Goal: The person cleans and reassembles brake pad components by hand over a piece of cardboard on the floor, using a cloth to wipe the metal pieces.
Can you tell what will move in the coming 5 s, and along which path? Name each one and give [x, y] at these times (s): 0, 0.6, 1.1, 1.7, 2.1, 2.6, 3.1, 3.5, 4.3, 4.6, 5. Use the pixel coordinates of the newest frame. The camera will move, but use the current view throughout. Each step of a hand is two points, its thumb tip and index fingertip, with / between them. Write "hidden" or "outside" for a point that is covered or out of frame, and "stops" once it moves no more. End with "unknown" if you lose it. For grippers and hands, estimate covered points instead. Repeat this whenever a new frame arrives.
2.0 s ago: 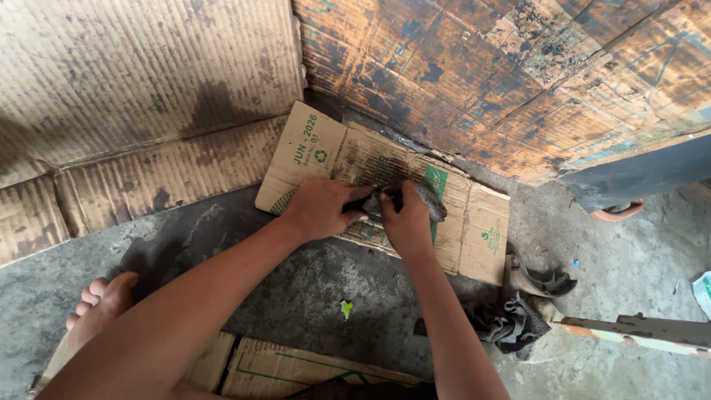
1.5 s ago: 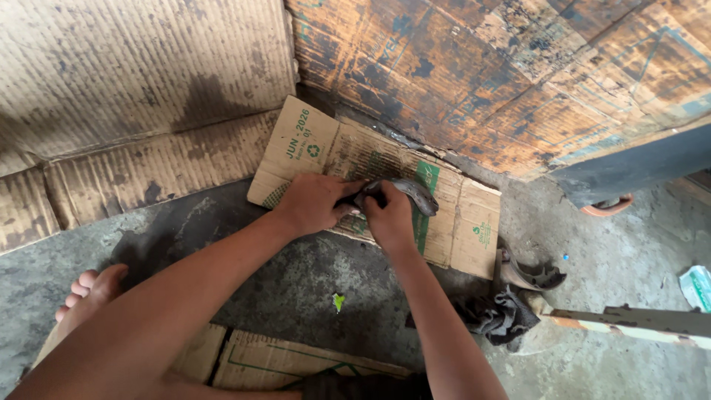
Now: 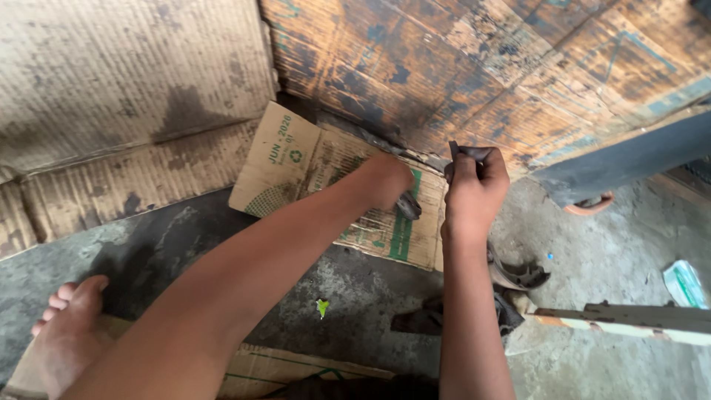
curved metal brake shoe: [405, 204] [412, 168] [422, 150] [409, 136] [369, 174] [359, 181] [359, 181] [355, 183] [354, 181] [356, 184] [361, 177]
small dark folded abrasive cloth: [467, 156] [472, 152] [518, 139] [535, 143] [504, 135] [505, 131] [429, 185] [368, 201] [383, 185] [384, 190] [361, 198]
left hand: [379, 205]/[388, 192] [385, 163]/[401, 155] [389, 155]/[412, 135] [384, 147]/[395, 123] [355, 186]/[358, 167] [356, 256]/[341, 177] [343, 232]/[344, 177] [340, 233]/[342, 177] [334, 233]/[336, 182] [339, 234]/[344, 179] [340, 229]/[342, 177]
right hand: [462, 152]/[463, 156] [467, 150]/[468, 153] [517, 141]/[516, 142] [540, 138]/[537, 142] [506, 137]/[506, 140] [498, 132]/[497, 133] [422, 177]/[421, 178] [366, 196]/[365, 188] [373, 191]/[376, 184] [374, 192]/[378, 191] [359, 194]/[362, 190]

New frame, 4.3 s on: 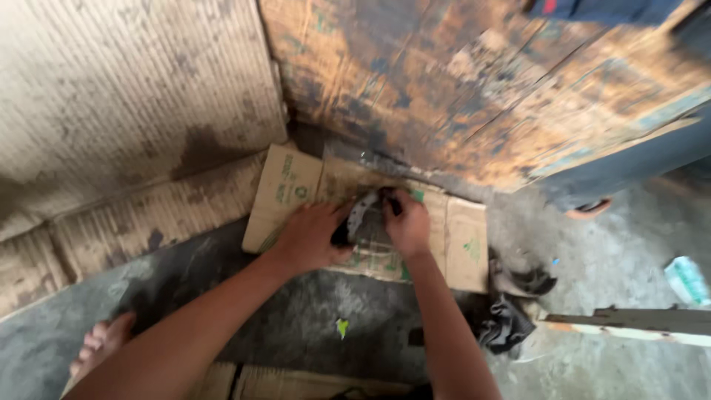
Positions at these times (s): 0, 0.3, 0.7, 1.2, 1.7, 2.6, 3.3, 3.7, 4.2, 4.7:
small dark folded abrasive cloth: [393, 203] [394, 208] [373, 217] [367, 218] [359, 217] [380, 197] [375, 208] [427, 227] [401, 242] [420, 217]
right hand: [383, 209]/[386, 202] [385, 210]/[389, 209] [372, 213]/[374, 209] [374, 220]/[373, 209] [366, 218]/[372, 210] [374, 204]/[381, 195] [364, 213]/[365, 207] [415, 225]/[412, 221] [406, 229]/[393, 227] [414, 213]/[419, 206]

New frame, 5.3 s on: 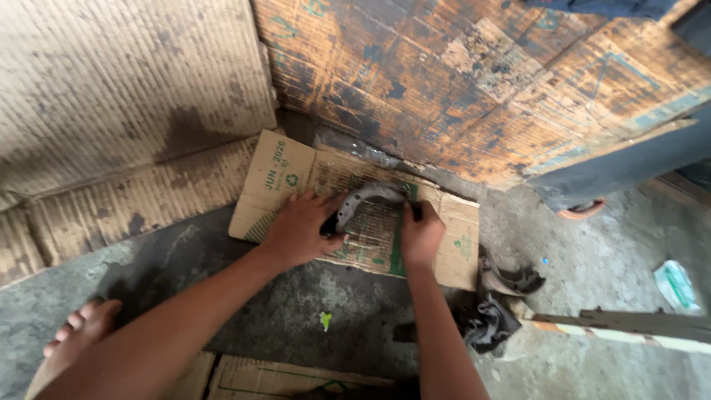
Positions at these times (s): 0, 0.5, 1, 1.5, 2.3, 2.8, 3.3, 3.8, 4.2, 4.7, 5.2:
small dark folded abrasive cloth: [414, 210] [440, 211] [412, 196] [380, 203] [382, 195] stops
left hand: [343, 240]/[344, 192] [340, 234]/[340, 195] [351, 248]/[341, 205] [358, 198]/[379, 161] [362, 204]/[376, 162] [357, 203]/[377, 163] [363, 200]/[379, 161] [356, 205]/[379, 164] [367, 196]/[383, 162] [360, 202]/[378, 165] [362, 208]/[379, 166]
right hand: [407, 204]/[412, 206] [436, 208]/[434, 205] [408, 192]/[412, 186] [383, 205]/[384, 194] [382, 197]/[382, 182] [382, 199]/[381, 187] [381, 194]/[379, 184] [384, 190]/[383, 178] [384, 196]/[383, 177] [382, 197]/[381, 185] [381, 196]/[379, 186]

